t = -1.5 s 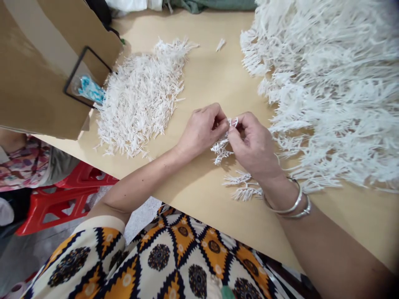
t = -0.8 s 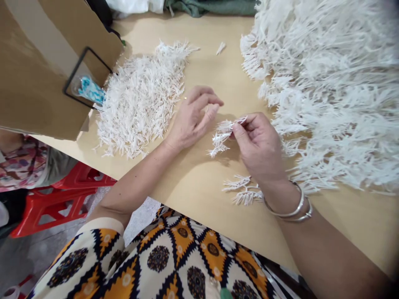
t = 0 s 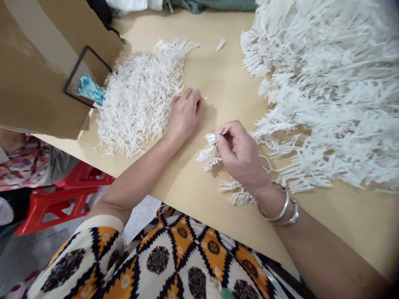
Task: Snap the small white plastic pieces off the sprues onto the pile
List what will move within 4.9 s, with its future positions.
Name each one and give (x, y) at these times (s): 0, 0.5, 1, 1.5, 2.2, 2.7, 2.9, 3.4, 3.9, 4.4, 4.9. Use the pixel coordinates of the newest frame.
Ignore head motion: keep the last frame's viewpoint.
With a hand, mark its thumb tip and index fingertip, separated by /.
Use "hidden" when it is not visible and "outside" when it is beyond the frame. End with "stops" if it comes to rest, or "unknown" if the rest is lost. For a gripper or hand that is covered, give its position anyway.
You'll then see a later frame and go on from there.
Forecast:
white branched plastic sprue: (215, 146) (229, 131) (228, 133) (227, 137) (227, 130) (230, 131) (230, 133) (226, 133) (227, 132) (231, 128) (229, 129)
left hand: (208, 100)/(203, 106) (228, 115)/(233, 112) (231, 124)/(228, 125) (225, 121)/(223, 125) (216, 104)/(215, 94) (234, 126)/(228, 125) (232, 126)/(224, 126) (224, 118)/(222, 120) (202, 92)/(195, 95) (236, 123)/(233, 117) (236, 125)/(225, 125)
right hand: (220, 135)/(222, 137) (234, 122)/(239, 123) (234, 124)/(241, 126) (230, 127)/(236, 127) (237, 120)/(242, 120) (234, 122)/(238, 120) (233, 122)/(237, 117) (232, 123)/(237, 123) (234, 123)/(237, 124) (239, 118)/(244, 118) (236, 119)/(237, 115)

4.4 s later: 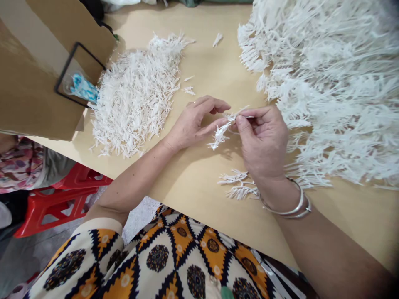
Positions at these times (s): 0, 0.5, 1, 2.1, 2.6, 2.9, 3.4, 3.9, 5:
white branched plastic sprue: (228, 126) (227, 128) (228, 125) (227, 126) (230, 125) (230, 128) (242, 126) stops
left hand: (233, 121)/(230, 115) (233, 123)/(223, 123) (227, 115)/(220, 122) (230, 118)/(223, 121) (232, 120)/(220, 124) (234, 120)/(221, 123) (244, 135)/(229, 136) (207, 95)/(200, 83) (228, 116)/(227, 103)
right hand: (236, 116)/(242, 115) (233, 117)/(234, 113) (239, 114)/(246, 117) (234, 116)/(242, 110) (227, 122)/(234, 116) (225, 123)/(231, 121) (236, 117)/(243, 119) unknown

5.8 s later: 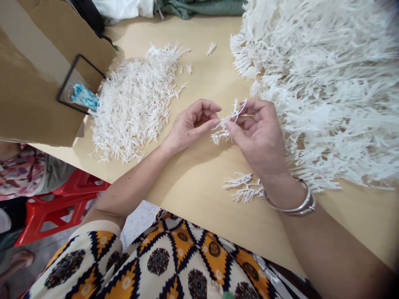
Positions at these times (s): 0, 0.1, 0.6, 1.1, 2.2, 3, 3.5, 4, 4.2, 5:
white branched plastic sprue: (229, 121) (230, 121) (232, 125) (228, 126) (242, 121) (233, 126) (232, 126) (232, 125) (231, 124) (234, 126)
left hand: (222, 122)/(220, 112) (221, 122)/(220, 113) (229, 133)/(227, 126) (222, 123)/(221, 118) (228, 128)/(222, 125) (227, 128)/(215, 125) (226, 129)/(219, 127) (224, 124)/(210, 126) (205, 104)/(196, 110) (226, 131)/(224, 127)
right hand: (224, 124)/(240, 107) (222, 126)/(240, 106) (222, 127)/(240, 109) (223, 127)/(228, 109) (222, 127)/(237, 108) (216, 133)/(226, 115) (216, 132)/(226, 116) (223, 128)/(227, 113) (225, 128)/(228, 115) (225, 130)/(231, 113)

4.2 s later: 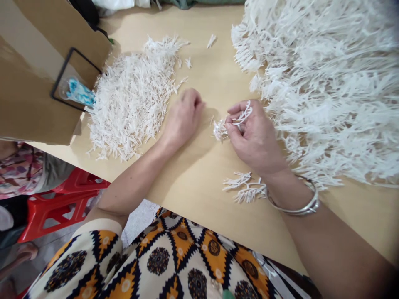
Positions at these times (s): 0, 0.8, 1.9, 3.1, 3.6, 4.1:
white branched plastic sprue: (232, 121) (235, 123) (243, 116) (229, 124) (230, 124) (235, 120)
left hand: (204, 100)/(196, 107) (227, 128)/(224, 124) (219, 115)/(211, 118) (209, 118)/(213, 120) (184, 95)/(185, 78) (218, 121)/(217, 119)
right hand: (225, 125)/(228, 112) (225, 127)/(232, 109) (240, 117)/(247, 103) (219, 128)/(223, 115) (222, 130)/(225, 114) (224, 125)/(233, 109)

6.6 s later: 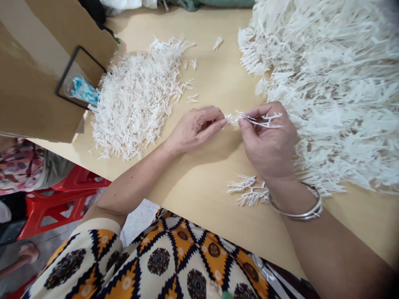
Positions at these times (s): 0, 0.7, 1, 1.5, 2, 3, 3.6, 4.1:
white branched plastic sprue: (249, 120) (246, 124) (254, 115) (260, 118) (250, 122) (256, 121) (250, 123) (249, 124)
left hand: (233, 122)/(221, 131) (234, 132)/(214, 138) (241, 142)/(223, 146) (205, 98)/(197, 93) (230, 120)/(219, 126) (212, 110)/(222, 99) (234, 127)/(223, 132) (235, 129)/(221, 138)
right hand: (238, 119)/(247, 119) (234, 123)/(240, 123) (246, 120)/(250, 115) (241, 117)/(252, 116) (234, 121)/(243, 121) (237, 116)/(248, 118) (231, 119)/(243, 120) (231, 118)/(240, 119)

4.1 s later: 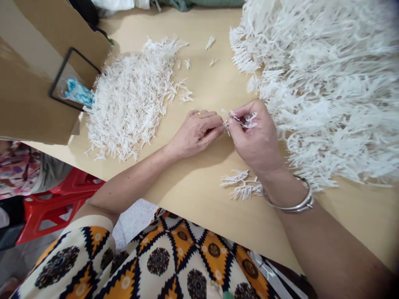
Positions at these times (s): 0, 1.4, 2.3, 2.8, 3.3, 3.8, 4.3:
white branched plastic sprue: (240, 121) (260, 112) (260, 110) (251, 164) stops
left hand: (228, 127)/(215, 137) (245, 146)/(236, 152) (201, 98)/(158, 71) (215, 103)/(218, 100) (213, 101)/(221, 108) (228, 114)/(231, 129) (230, 129)/(231, 127)
right hand: (224, 117)/(233, 118) (244, 105)/(246, 110) (246, 110)/(251, 93) (198, 144)/(204, 119) (281, 110)/(275, 79) (276, 172)/(285, 166) (242, 203)/(241, 181)

